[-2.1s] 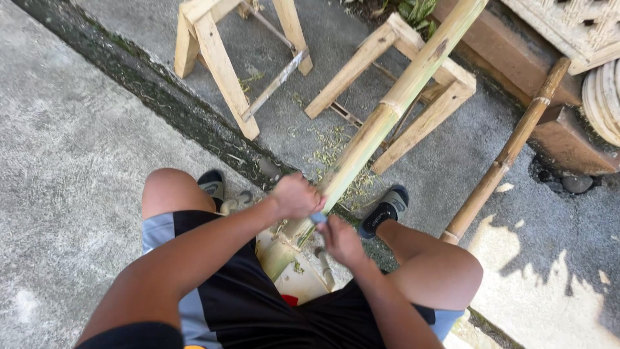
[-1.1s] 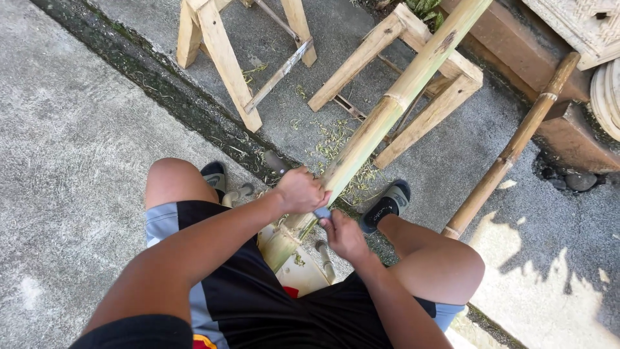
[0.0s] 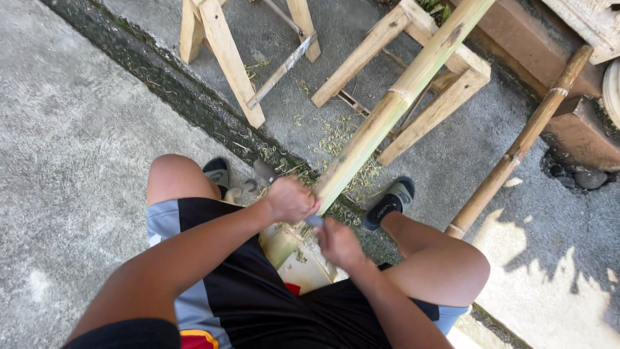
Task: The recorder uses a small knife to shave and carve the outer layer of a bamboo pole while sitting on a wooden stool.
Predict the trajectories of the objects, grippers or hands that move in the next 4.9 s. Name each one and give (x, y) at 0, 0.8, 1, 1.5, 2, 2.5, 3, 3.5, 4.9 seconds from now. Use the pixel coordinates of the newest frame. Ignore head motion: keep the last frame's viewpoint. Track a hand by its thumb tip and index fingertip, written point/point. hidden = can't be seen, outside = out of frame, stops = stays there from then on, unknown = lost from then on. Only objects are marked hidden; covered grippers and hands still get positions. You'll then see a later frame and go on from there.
knife with dark wooden handle: (303, 210) (296, 222) (302, 214) (295, 225) (308, 217) (306, 218) (298, 226) (300, 223) (322, 201)
left hand: (319, 202)/(300, 206) (311, 211)/(291, 213) (314, 206)/(295, 211) (311, 214)/(291, 217) (324, 212)/(304, 212) (318, 214)/(298, 214) (313, 215)/(294, 216) (313, 218)/(292, 222) (341, 191)/(318, 193)
right hand: (316, 230)/(325, 231) (308, 238)/(318, 239) (314, 228)/(324, 230) (306, 242)/(317, 246) (315, 235)/(326, 239) (318, 235)/(327, 238) (309, 243)/(318, 241) (310, 240)/(320, 243) (333, 218)/(341, 219)

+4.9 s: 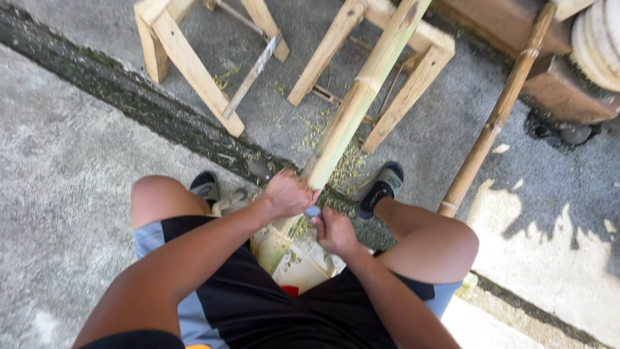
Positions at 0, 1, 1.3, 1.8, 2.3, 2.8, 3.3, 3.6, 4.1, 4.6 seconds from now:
knife with dark wooden handle: (300, 203) (297, 203) (294, 206) (296, 202) (286, 217) (281, 214) (282, 220) (283, 220) (330, 150) (311, 186)
left hand: (318, 190)/(296, 195) (311, 195)/(291, 199) (307, 198)/(288, 203) (313, 192)/(291, 196) (301, 210)/(281, 214) (294, 212)/(276, 219) (292, 214)/(273, 221) (296, 213)/(275, 219) (352, 142)/(324, 148) (329, 174)/(308, 181)
right hand: (314, 218)/(323, 218) (310, 218)/(319, 218) (309, 221)/(318, 221) (310, 215)/(318, 219) (300, 233)/(310, 232) (296, 229)/(306, 229) (296, 234)/(307, 232) (295, 235)/(306, 237) (336, 167)/(346, 176) (318, 199)/(328, 206)

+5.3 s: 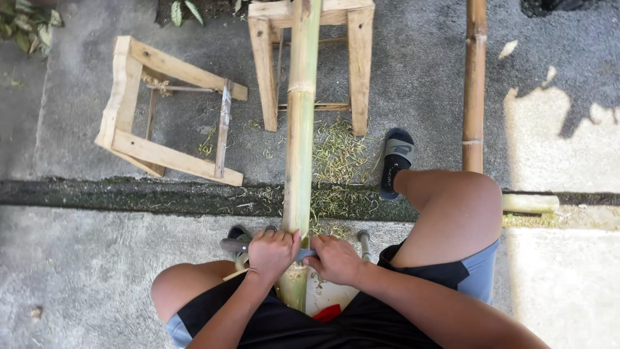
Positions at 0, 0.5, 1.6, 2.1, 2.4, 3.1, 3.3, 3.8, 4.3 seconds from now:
knife with dark wooden handle: (289, 253) (299, 213) (293, 214) (308, 159) (308, 150) (307, 141) (308, 143) (291, 189) (265, 245)
thick pale green bamboo pole: (301, 90) (301, 90) (301, 90) (301, 92) (305, 86) (284, 90) (278, 86) stops
left hand: (298, 232)/(285, 246) (317, 198)/(296, 209) (301, 198)/(288, 208) (284, 232)/(291, 230) (294, 223)/(302, 221) (301, 274)/(278, 237) (268, 239)/(266, 237) (232, 218)/(247, 223) (232, 216)/(247, 229)
right hand: (304, 260)/(318, 255) (317, 199)/(318, 218) (303, 220)/(315, 223) (317, 179)/(318, 191) (316, 172)/(319, 182) (316, 162)/(319, 173) (318, 164)/(322, 176) (308, 211)/(320, 221) (286, 257)/(300, 254)

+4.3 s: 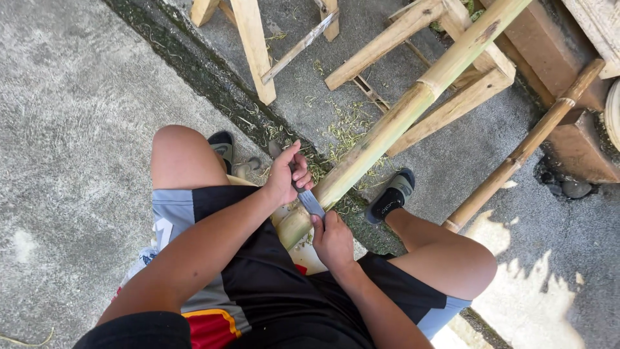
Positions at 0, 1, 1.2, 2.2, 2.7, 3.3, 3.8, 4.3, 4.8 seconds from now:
knife with dark wooden handle: (303, 192) (302, 195) (305, 194) (316, 187) (319, 193) (321, 195) (326, 191) (323, 194) (317, 195)
left hand: (295, 142)/(300, 166) (301, 154)/(297, 169) (302, 149)/(299, 165) (318, 146)/(315, 162) (316, 152)/(311, 168) (326, 155)/(317, 173) (324, 151)/(317, 168) (325, 152)/(320, 167) (317, 157)/(311, 173)
right hand: (314, 217)/(325, 222) (309, 221)/(320, 230) (314, 216)/(324, 224) (328, 214)/(336, 222) (328, 218)/(338, 226) (334, 218)/(341, 222) (335, 216)/(343, 225) (334, 217)/(344, 228) (330, 219)/(341, 226)

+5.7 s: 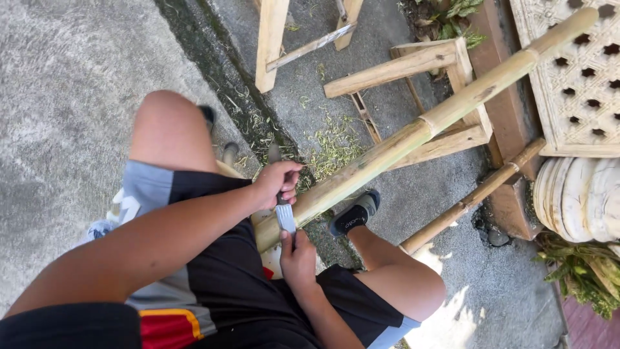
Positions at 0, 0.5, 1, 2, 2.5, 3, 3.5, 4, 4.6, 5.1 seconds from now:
knife with dark wooden handle: (283, 205) (367, 165) (422, 122) (420, 124) (421, 125) (413, 127) (415, 134) (413, 129) (411, 132) (407, 131)
left hand: (301, 167)/(293, 181) (379, 144)/(369, 138) (446, 108)/(413, 119) (442, 114)/(413, 121) (442, 114)/(413, 123) (433, 116)/(404, 127) (438, 122)/(409, 130) (435, 120)/(406, 130) (432, 123)/(403, 131) (427, 122)/(399, 131)
right hand: (287, 233)/(293, 243) (389, 181)/(386, 198) (450, 124)/(444, 144) (448, 126)/(437, 149) (448, 127)/(436, 151) (442, 127)/(432, 149) (438, 131)/(431, 154) (438, 133)/(426, 158) (434, 135)/(422, 160) (431, 134)/(419, 159)

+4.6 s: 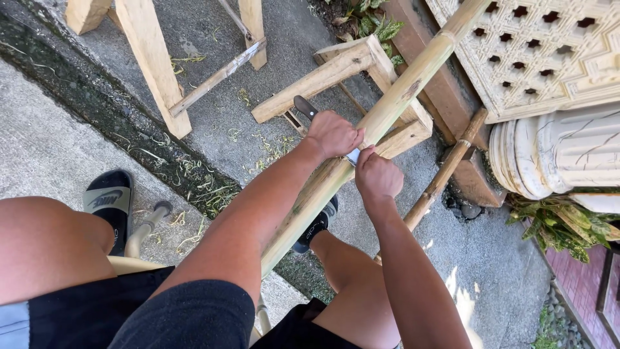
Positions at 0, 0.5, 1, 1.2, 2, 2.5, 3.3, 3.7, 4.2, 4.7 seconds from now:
knife with dark wooden handle: (344, 146) (340, 146) (320, 174) (318, 183) (316, 190) (315, 189) (308, 195) (283, 225) (235, 273) (319, 176)
left hand: (364, 130)/(335, 149) (358, 131)/(331, 149) (339, 156)/(310, 178) (336, 167)/(309, 185) (334, 174)/(305, 193) (334, 173)/(307, 190) (325, 180)/(296, 199) (303, 206)/(273, 228) (258, 251)/(230, 266) (339, 158)/(310, 175)
right hand: (370, 145)/(366, 173) (366, 144)/(362, 174) (346, 175)/(344, 201) (344, 183)/(342, 210) (341, 189)/(339, 215) (341, 188)/(338, 214) (334, 195)/(332, 220) (311, 222)/(312, 245) (264, 272)/(267, 291) (345, 173)/(342, 194)

